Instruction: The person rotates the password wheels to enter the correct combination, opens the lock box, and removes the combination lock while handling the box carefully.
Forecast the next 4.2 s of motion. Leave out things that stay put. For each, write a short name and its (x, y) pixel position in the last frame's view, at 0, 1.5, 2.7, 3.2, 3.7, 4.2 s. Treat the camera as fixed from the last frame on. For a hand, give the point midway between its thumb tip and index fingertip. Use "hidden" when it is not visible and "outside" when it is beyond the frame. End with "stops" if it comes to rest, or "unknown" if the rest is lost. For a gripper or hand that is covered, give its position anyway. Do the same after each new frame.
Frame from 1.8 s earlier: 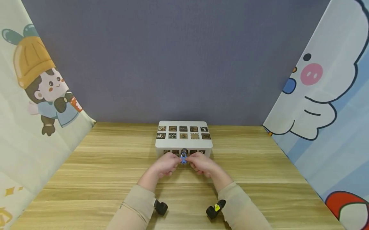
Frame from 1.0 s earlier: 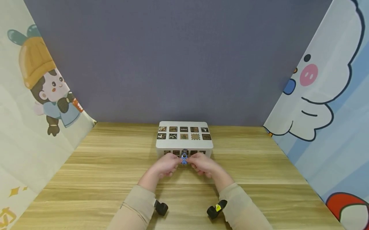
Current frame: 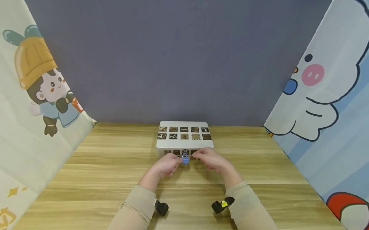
right hand: (194, 156) (189, 164) stops

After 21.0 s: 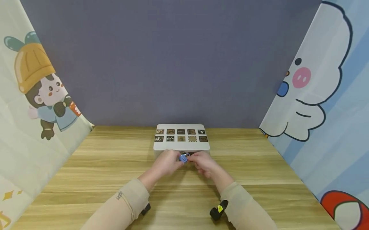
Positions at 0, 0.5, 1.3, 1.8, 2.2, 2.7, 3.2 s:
small blue combination padlock: (184, 158) (187, 156) (189, 159) (189, 165) (189, 170) (189, 176) (189, 183)
left hand: (184, 164) (186, 158) (186, 161) (186, 167) (185, 171) (184, 178) (184, 183)
right hand: (188, 161) (193, 159) (194, 160) (194, 166) (194, 171) (194, 177) (195, 183)

